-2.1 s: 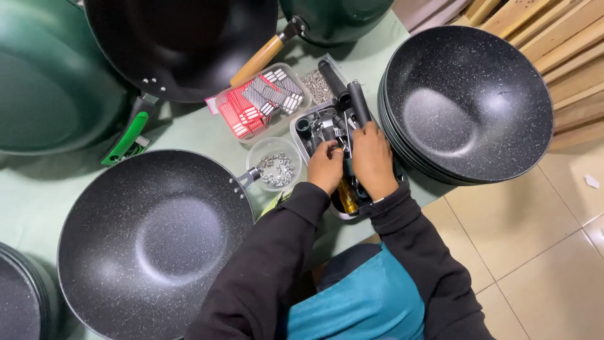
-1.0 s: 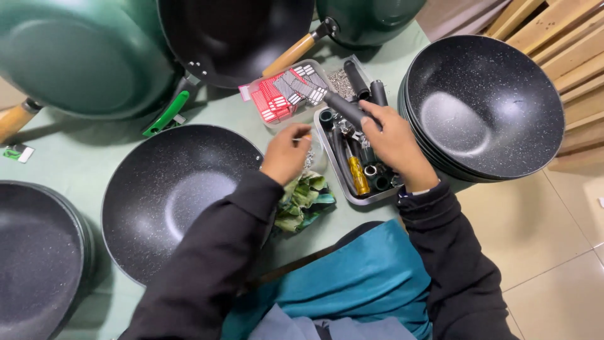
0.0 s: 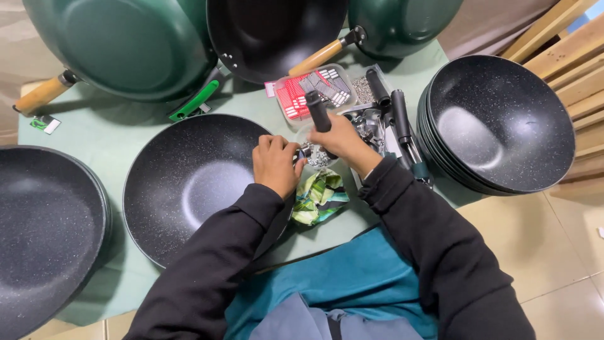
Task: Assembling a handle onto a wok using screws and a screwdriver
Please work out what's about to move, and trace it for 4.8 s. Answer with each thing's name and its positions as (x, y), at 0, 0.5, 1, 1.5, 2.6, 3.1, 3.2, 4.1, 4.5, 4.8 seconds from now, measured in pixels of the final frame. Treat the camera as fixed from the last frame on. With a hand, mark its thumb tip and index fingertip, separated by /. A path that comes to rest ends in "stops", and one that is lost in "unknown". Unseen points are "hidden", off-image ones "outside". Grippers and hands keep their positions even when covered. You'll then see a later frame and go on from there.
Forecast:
black cylindrical wok handle: (322, 121) (319, 136) (313, 143) (324, 126) (325, 148) (325, 152) (326, 151) (326, 131) stops
right hand: (311, 138)/(315, 134) (303, 155)/(310, 146) (300, 164)/(305, 154) (310, 129)/(316, 115) (307, 157)/(308, 148) (307, 164)/(308, 151) (308, 164)/(311, 151) (306, 142)/(308, 123) stops

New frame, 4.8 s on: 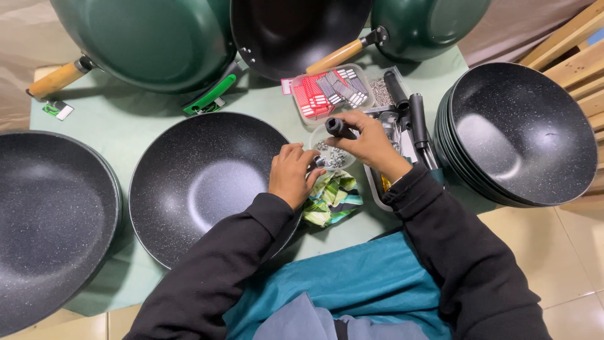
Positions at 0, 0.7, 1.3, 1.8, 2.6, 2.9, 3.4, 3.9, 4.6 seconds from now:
black cylindrical wok handle: (346, 132) (353, 132) (356, 150) (356, 154) (350, 157) stops
right hand: (326, 143)/(328, 119) (331, 143)/(330, 123) (347, 163)/(342, 145) (345, 167)/(339, 153) (338, 169)/(333, 154) stops

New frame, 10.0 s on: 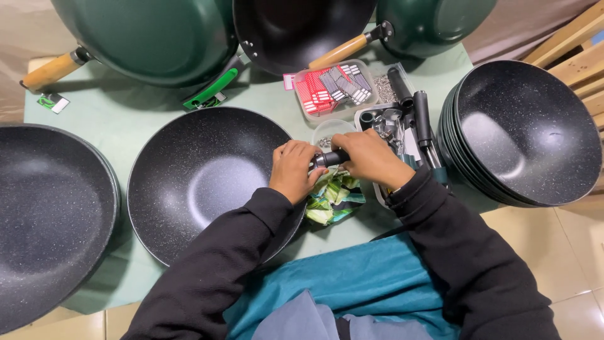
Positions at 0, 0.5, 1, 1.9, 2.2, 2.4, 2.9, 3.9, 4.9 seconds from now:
right hand: (343, 167)/(336, 152) (346, 165)/(339, 149) (353, 164)/(345, 147) (357, 161)/(348, 143) (352, 163)/(344, 148) (345, 165)/(337, 151) (350, 165)/(342, 150) (341, 168)/(335, 151) (339, 168)/(335, 150)

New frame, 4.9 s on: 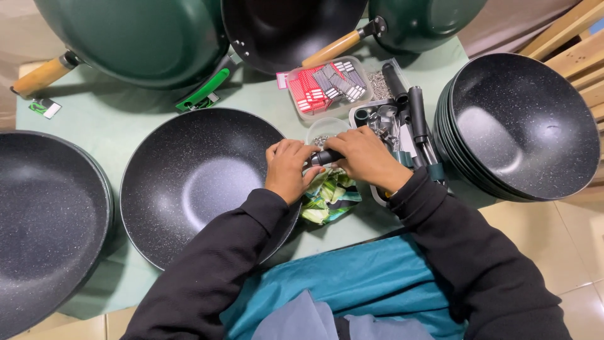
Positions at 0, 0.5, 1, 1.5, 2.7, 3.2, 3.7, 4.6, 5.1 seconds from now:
right hand: (334, 166)/(329, 148) (332, 167)/(331, 149) (334, 167)/(332, 150) (331, 167)/(333, 153) (335, 167)/(336, 149) (335, 167)/(336, 149) (327, 169)/(330, 150) (334, 167)/(332, 148) (352, 163)/(351, 144)

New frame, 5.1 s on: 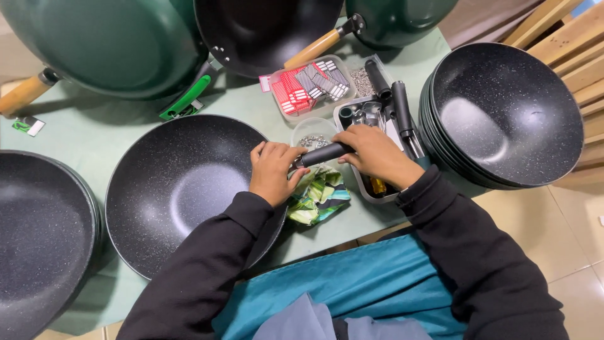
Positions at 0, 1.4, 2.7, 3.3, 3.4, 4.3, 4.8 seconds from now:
long metal bolt with dark green end cap: hidden hidden hidden hidden hidden (381, 131) (322, 125)
left hand: (305, 171)/(304, 152) (300, 171)/(299, 149) (306, 167)/(302, 155) (307, 167)/(301, 155) (307, 168)/(301, 155) (307, 170)/(302, 153) (319, 152)/(308, 130)
right hand: (338, 161)/(336, 143) (339, 158)/(335, 141) (385, 149)/(387, 140) (382, 154)/(388, 141) (382, 148)/(389, 130) (380, 111)/(375, 111) (312, 137)/(316, 110)

